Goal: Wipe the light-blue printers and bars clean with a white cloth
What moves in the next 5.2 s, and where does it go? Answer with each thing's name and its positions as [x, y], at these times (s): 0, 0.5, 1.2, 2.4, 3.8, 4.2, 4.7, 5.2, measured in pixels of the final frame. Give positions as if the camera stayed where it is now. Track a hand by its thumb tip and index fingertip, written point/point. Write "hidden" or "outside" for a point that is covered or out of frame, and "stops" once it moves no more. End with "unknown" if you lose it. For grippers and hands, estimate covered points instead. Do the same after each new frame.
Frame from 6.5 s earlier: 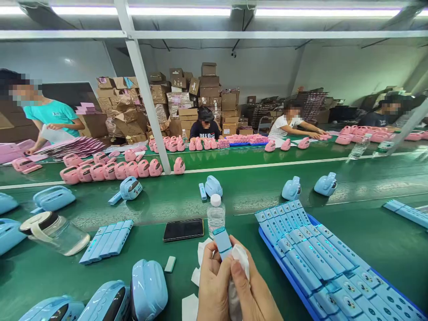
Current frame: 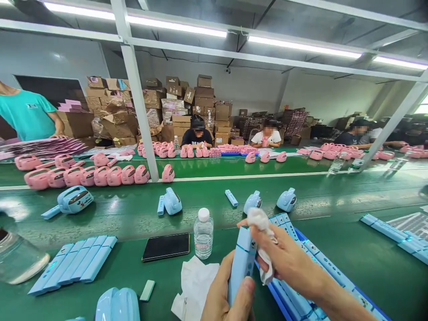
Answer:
light-blue bar: [242, 263] [235, 275] [222, 294] [140, 232] [102, 265] stops
white cloth: [263, 239] [253, 241] [250, 260] [248, 253] [274, 278] [242, 297] [212, 288] [236, 261]
light-blue Mickey printer: [253, 202] [253, 202] [253, 202] [253, 202] [231, 309] [210, 312] [202, 317] [201, 320]
right hand: [255, 221]/[241, 233] [251, 222]/[241, 246] [254, 236]/[239, 229] [236, 253]/[237, 259] [263, 293]/[260, 300] [234, 290]/[227, 317] [226, 304]/[214, 287] [234, 274]/[226, 257]

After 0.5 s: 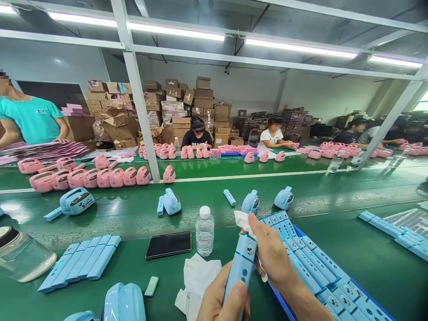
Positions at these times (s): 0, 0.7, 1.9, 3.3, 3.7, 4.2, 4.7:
light-blue bar: [234, 266] [223, 283] [145, 229] [111, 259] stops
white cloth: [251, 236] [249, 254] [248, 249] [272, 271] [241, 286] [214, 280] [236, 255]
light-blue Mickey printer: [250, 202] [250, 202] [250, 202] [231, 296] [212, 296] [205, 301] [204, 303]
right hand: [249, 219]/[240, 242] [253, 231]/[239, 226] [236, 249]/[237, 255] [261, 284]/[259, 292] [233, 280]/[228, 305] [227, 294]/[216, 278] [235, 268]/[227, 253]

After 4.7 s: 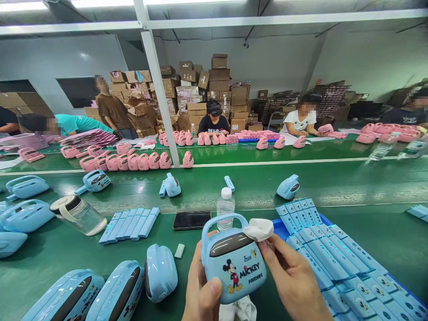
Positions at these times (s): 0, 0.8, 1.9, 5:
white cloth: [259, 230] [271, 263] [257, 262] [275, 220]
light-blue Mickey printer: [234, 260] [226, 254] [219, 266] [266, 244]
left hand: [216, 269]/[216, 232] [208, 253]/[206, 236] [205, 263]/[214, 241] [275, 274]/[240, 224]
right hand: [257, 240]/[249, 227] [275, 253]/[261, 238] [243, 274]/[233, 244] [279, 217]/[273, 220]

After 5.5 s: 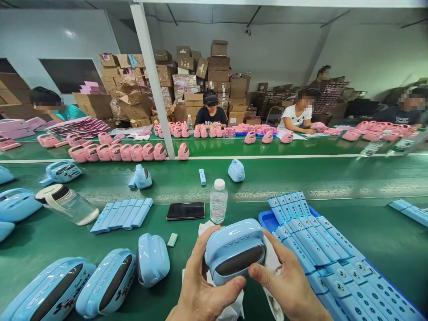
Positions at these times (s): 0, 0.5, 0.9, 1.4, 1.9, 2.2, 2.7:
white cloth: [271, 272] [274, 270] [270, 271] [263, 260] [265, 268] [273, 244] [223, 273]
light-blue Mickey printer: [235, 252] [239, 257] [236, 255] [233, 248] [226, 261] [222, 257] [219, 242]
left hand: [244, 279]/[220, 230] [241, 295]/[225, 234] [238, 291]/[221, 234] [237, 281]/[221, 233] [236, 293]/[220, 239] [237, 281]/[219, 237] [238, 274]/[218, 234]
right hand: [249, 266]/[243, 227] [256, 277]/[244, 232] [251, 277]/[241, 235] [237, 273]/[242, 225] [238, 278]/[238, 232] [292, 228]/[274, 229] [226, 285]/[212, 269]

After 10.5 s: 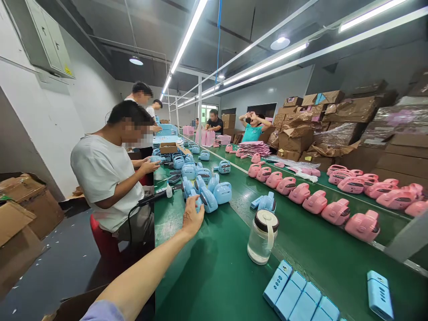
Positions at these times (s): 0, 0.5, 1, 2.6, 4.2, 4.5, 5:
light-blue printer with handle: [208, 199] [213, 205] [266, 312] outside hidden hidden hidden
left hand: [205, 203]/[200, 196] [215, 195]/[212, 195] [253, 284]/[238, 254] unknown

